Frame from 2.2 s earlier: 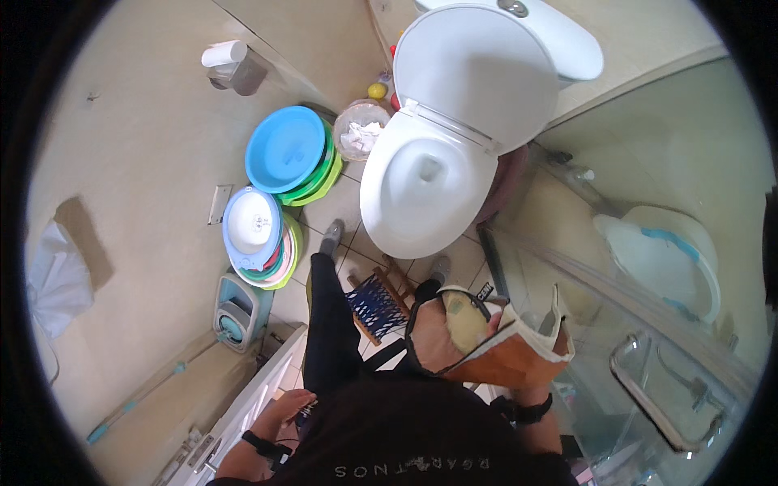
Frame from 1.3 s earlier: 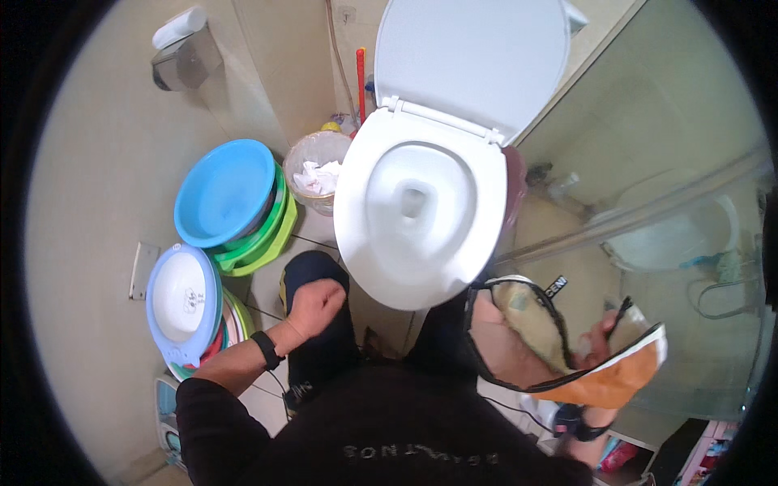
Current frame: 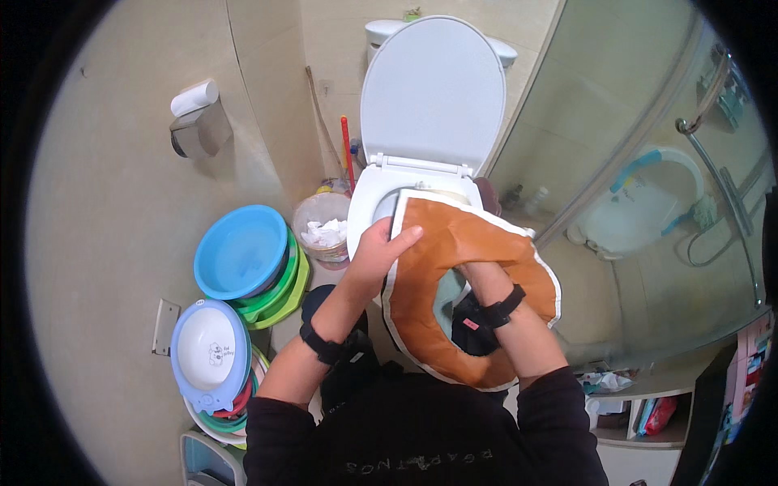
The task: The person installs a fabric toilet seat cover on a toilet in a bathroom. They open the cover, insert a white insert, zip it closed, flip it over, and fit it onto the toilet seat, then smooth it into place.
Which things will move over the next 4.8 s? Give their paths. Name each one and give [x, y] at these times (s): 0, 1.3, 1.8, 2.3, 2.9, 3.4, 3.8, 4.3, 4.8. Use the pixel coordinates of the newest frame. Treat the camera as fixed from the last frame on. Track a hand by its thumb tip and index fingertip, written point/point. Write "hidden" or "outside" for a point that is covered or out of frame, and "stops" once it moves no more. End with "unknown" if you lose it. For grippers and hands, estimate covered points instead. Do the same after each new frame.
green and orange fabric toilet seat cover: [456, 249] [482, 248] [486, 231] [530, 94] [568, 248] [486, 267] [467, 301] [483, 299] [448, 312]
left hand: [417, 230]/[421, 219] [465, 241]/[449, 202] [462, 189]/[471, 184] [620, 101]/[605, 111] [407, 310]/[416, 234] [417, 252]/[431, 251] [435, 258]/[439, 252] [458, 233]/[468, 230] [450, 232]/[463, 230]
right hand: [440, 186]/[440, 180] [480, 177]/[462, 165] [484, 196]/[464, 194] [585, 137]/[556, 125] [597, 157]/[555, 146] [582, 246]/[568, 250] [499, 281]/[502, 258] [482, 231]/[476, 225] [449, 256]/[451, 244]

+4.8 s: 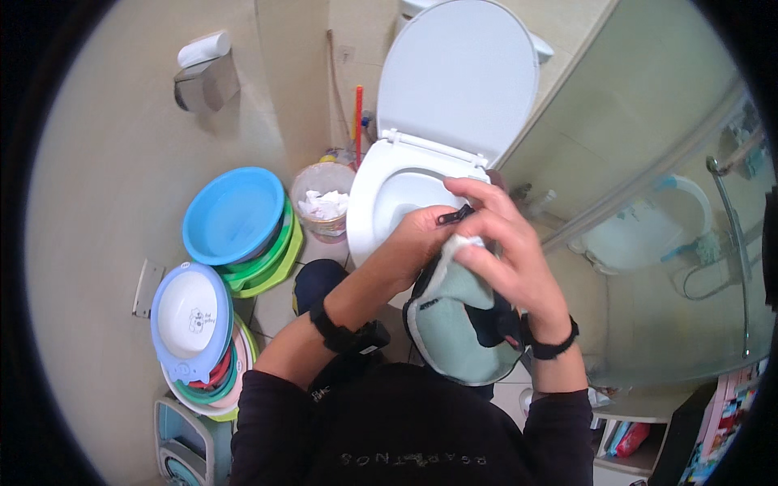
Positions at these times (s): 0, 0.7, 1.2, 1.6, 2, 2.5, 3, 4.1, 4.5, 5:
green and orange fabric toilet seat cover: [452, 313] [422, 274] [528, 251] [436, 254] [442, 255] [423, 240] [431, 258] [397, 246] [413, 218] [419, 213]
left hand: [465, 226]/[478, 225] [353, 222]/[356, 216] [368, 219]/[377, 216] [381, 227]/[394, 229] [400, 231]/[411, 236] [366, 221]/[373, 219] [344, 228]/[345, 232] [353, 224]/[358, 222] [360, 225]/[359, 223] [362, 230]/[359, 225]
right hand: [464, 254]/[468, 241] [400, 220]/[403, 225] [570, 182]/[558, 178] [395, 200]/[399, 204] [401, 203]/[402, 202] [397, 176]/[395, 181] [354, 213]/[355, 215] [363, 219]/[365, 222] [358, 221]/[368, 212] [377, 223]/[371, 219]

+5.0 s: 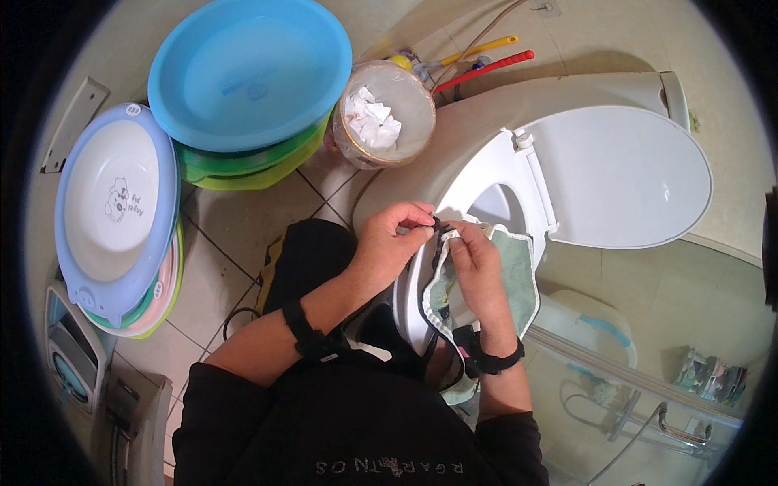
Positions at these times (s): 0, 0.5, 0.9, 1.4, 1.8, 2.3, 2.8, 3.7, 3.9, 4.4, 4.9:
green and orange fabric toilet seat cover: [511, 286] [467, 306] [467, 306] [466, 302] [466, 303] [466, 305] [460, 302] [456, 299] [457, 301] [508, 295] [511, 297]
left hand: [427, 231]/[429, 224] [428, 233]/[432, 229] [427, 235]/[431, 233] [424, 244]/[431, 238] [423, 243]/[423, 240] [423, 244]/[421, 241] [421, 244]/[417, 239] [415, 251]/[415, 246] [416, 250]/[415, 245] [419, 246]/[422, 239] [431, 251]/[433, 241]
right hand: [453, 241]/[446, 227] [450, 250]/[443, 243] [448, 253]/[440, 247] [446, 248]/[439, 247] [443, 246]/[435, 245] [440, 248]/[437, 249] [440, 246]/[432, 246] [445, 235]/[437, 239] [439, 238]/[433, 242] [436, 250]/[439, 245] [438, 253]/[434, 250]

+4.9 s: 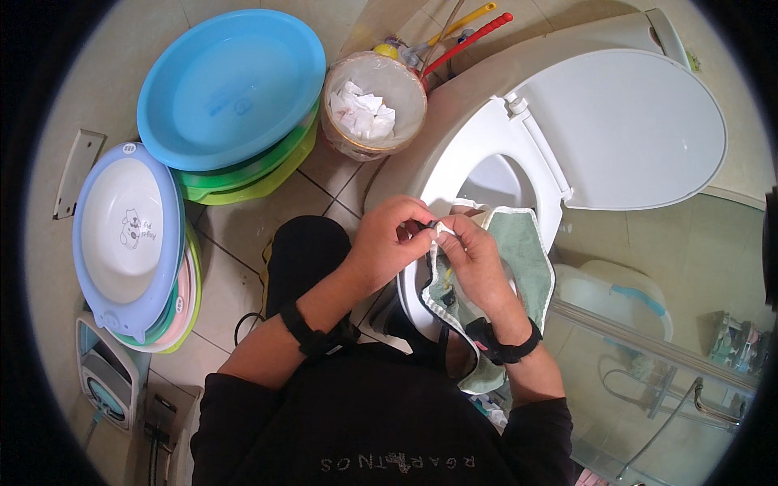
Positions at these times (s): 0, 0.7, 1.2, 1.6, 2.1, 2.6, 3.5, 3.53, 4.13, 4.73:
left hand: [429, 234]/[429, 223] [408, 222]/[418, 204] [404, 226]/[415, 210] [405, 226]/[416, 213] [407, 221]/[418, 211] [411, 226]/[421, 213] [408, 227]/[415, 207] [408, 227]/[415, 208] [409, 230]/[417, 209] [406, 224]/[415, 208]

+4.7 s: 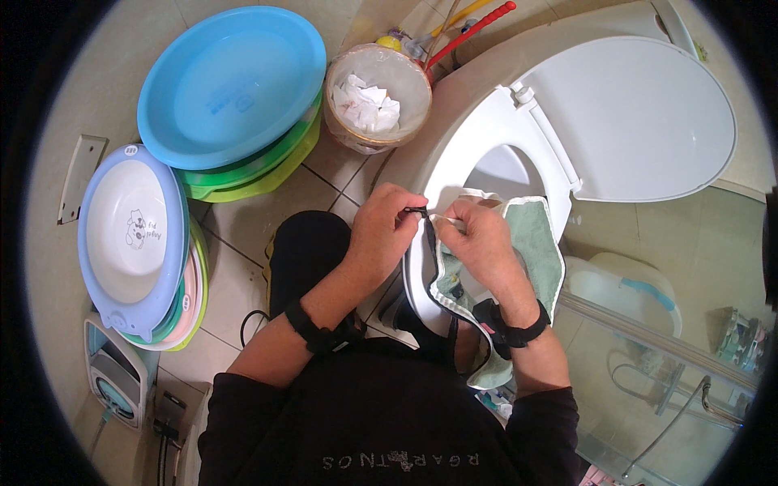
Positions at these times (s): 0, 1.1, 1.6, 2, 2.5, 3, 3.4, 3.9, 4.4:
green and orange fabric toilet seat cover: [535, 261] [536, 259] [539, 252] [535, 257] [525, 258] [475, 283] [482, 293] [478, 292] [474, 294]
left hand: [412, 217]/[422, 201] [408, 208]/[420, 192] [392, 195]/[398, 184] [398, 192]/[399, 171] [412, 205]/[424, 185] [427, 219]/[440, 208] stops
right hand: [441, 222]/[449, 223] [437, 237]/[439, 234] [410, 239]/[416, 235] [416, 237]/[418, 234] [430, 224]/[432, 222] [465, 230]/[462, 232] [452, 235]/[453, 234] [452, 237]/[454, 233] [452, 228]/[456, 230]

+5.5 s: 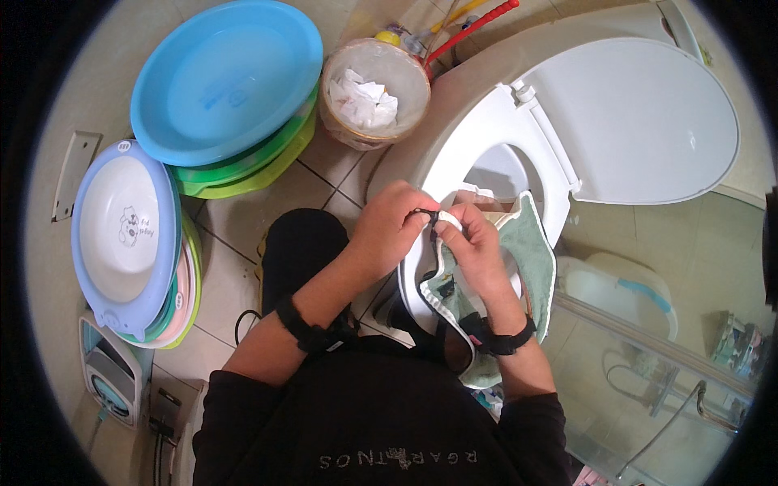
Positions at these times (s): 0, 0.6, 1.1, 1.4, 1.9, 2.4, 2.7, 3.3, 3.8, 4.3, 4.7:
green and orange fabric toilet seat cover: [468, 294] [466, 292] [474, 283] [469, 285] [462, 279] [474, 243] [476, 217] [475, 235] [490, 248] [492, 248] [492, 242]
white toilet seat ring: [455, 160] [455, 160] [455, 160] [455, 160] [455, 160] [455, 160] [455, 160] [455, 160] [455, 160] [460, 231] [472, 228]
left hand: [423, 218]/[430, 206] [423, 217]/[431, 206] [415, 214]/[417, 205] [399, 210]/[401, 204] [402, 175]/[399, 170] [412, 162]/[412, 157] [435, 123]/[435, 121] [428, 117]/[429, 115] [406, 185]/[410, 185] [450, 210]/[460, 196] [460, 209]/[470, 200]
right hand: [439, 224]/[441, 226] [439, 219]/[440, 221] [435, 214]/[433, 219] [414, 187]/[419, 193] [412, 150]/[422, 152] [447, 102]/[456, 107] [478, 84]/[485, 91] [472, 178]/[499, 154] [502, 218]/[503, 209] [483, 225]/[490, 204] [474, 224]/[463, 191]

